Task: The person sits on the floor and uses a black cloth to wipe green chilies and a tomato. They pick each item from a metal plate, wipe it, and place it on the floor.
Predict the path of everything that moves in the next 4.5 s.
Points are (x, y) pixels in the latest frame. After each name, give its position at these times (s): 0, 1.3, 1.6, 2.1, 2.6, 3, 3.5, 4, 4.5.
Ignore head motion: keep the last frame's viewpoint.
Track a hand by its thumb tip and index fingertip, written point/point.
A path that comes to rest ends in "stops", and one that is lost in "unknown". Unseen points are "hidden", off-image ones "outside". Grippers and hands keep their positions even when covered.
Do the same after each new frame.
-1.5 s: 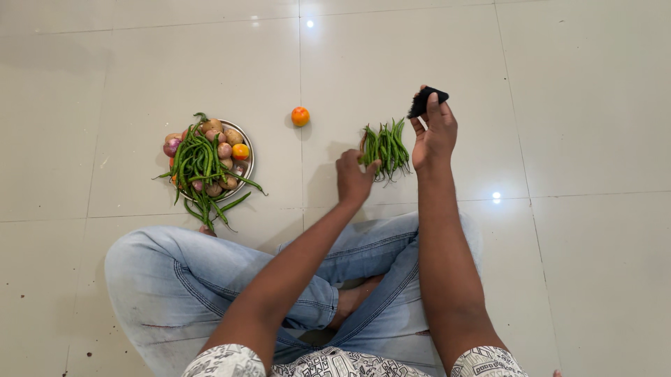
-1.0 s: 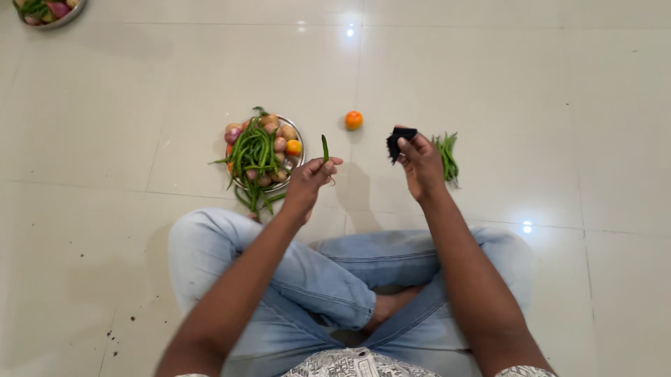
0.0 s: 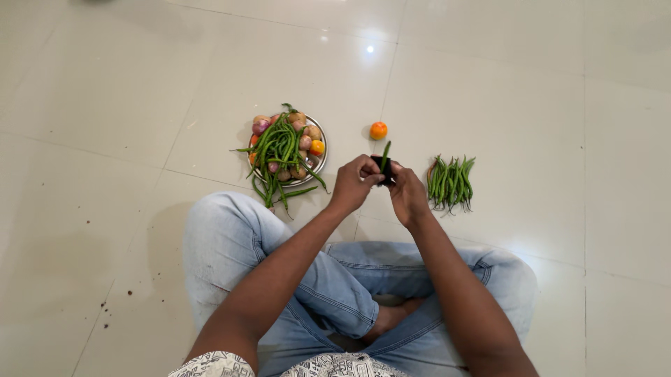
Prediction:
black cloth: (384, 171) (388, 168) (390, 166) (396, 163) (376, 168) (395, 158) (375, 167) (388, 159) (395, 157)
left hand: (382, 176)/(375, 172) (378, 179)/(367, 171) (380, 177)/(368, 171) (376, 177)/(368, 167) (369, 173)/(365, 163) (376, 176)/(364, 165) (372, 176)/(360, 162) (376, 175)/(378, 173) (380, 182)/(369, 175)
right hand: (397, 165)/(378, 158) (397, 161)/(389, 160) (399, 161)/(396, 159) (408, 156)/(399, 156) (379, 167)/(376, 162) (402, 153)/(398, 155) (378, 167)/(379, 166) (393, 157)/(389, 152) (401, 154)/(394, 152)

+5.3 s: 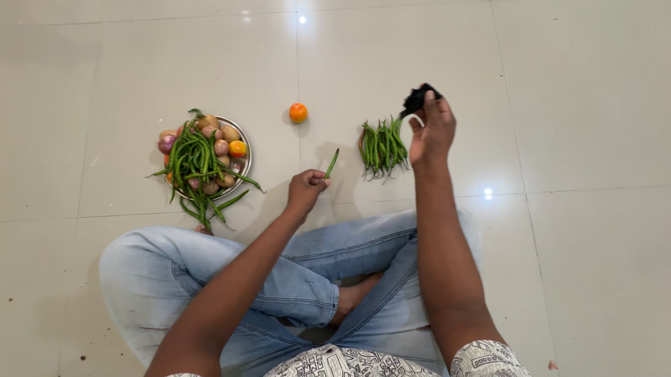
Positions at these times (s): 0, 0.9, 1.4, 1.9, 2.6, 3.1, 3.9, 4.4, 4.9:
black cloth: (418, 98) (402, 106) (376, 123) (365, 133) (358, 138) (358, 139) stops
left hand: (329, 182)/(326, 179) (327, 163)/(324, 162) (229, 139)/(225, 136) (221, 138)/(223, 134) (237, 148)/(226, 146) (231, 151)/(226, 150) (228, 151)/(228, 150) (227, 150)/(228, 152) (232, 153)/(222, 149)
right hand: (431, 94)/(427, 90) (411, 102)/(404, 96) (384, 116)/(376, 113) (371, 124)/(364, 121) (364, 130)/(357, 126) (362, 131)/(355, 128) (359, 132)/(351, 130) stops

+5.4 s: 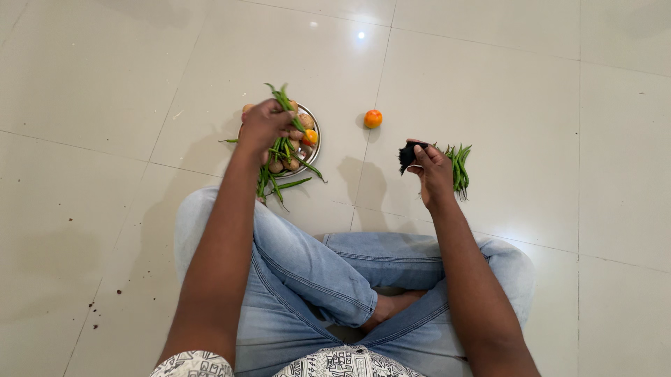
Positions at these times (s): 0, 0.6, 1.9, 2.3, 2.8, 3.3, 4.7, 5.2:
black cloth: (410, 154) (388, 150) (382, 158) (386, 156) (398, 150) (404, 150) (374, 161) (402, 149)
long light green chili: (291, 113) (366, 135) (396, 151) (398, 148) (397, 156) (394, 160) (387, 154) (395, 157)
curved dark green chili: (278, 97) (352, 137) (361, 156) (364, 159) (365, 161) (363, 159) (351, 154) (359, 160)
left hand: (294, 113)/(293, 113) (358, 151)/(357, 149) (372, 170)/(371, 169) (374, 173)/(375, 171) (373, 173)/(374, 173) (374, 176)/(370, 171) (367, 173)/(357, 168) (376, 174)/(368, 175)
right hand: (417, 147)/(409, 142) (399, 151)/(391, 141) (387, 158)/(382, 153) (389, 157)/(386, 151) (408, 145)/(400, 146) (413, 145)/(402, 143) (372, 166)/(372, 161) (408, 146)/(402, 146)

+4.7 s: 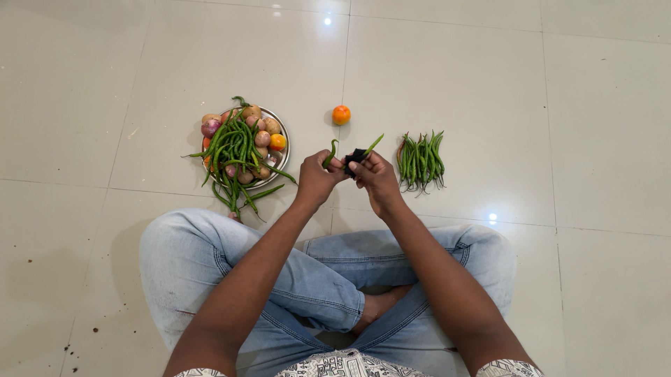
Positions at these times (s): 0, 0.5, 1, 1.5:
black cloth: (354, 160) (381, 145) (362, 157) (357, 157)
left hand: (348, 173)/(338, 168) (358, 173)/(350, 175) (354, 171)/(350, 172) (353, 173)/(344, 167)
right hand: (352, 165)/(353, 160) (387, 142)/(381, 142) (363, 157)/(360, 154) (355, 163)/(354, 159)

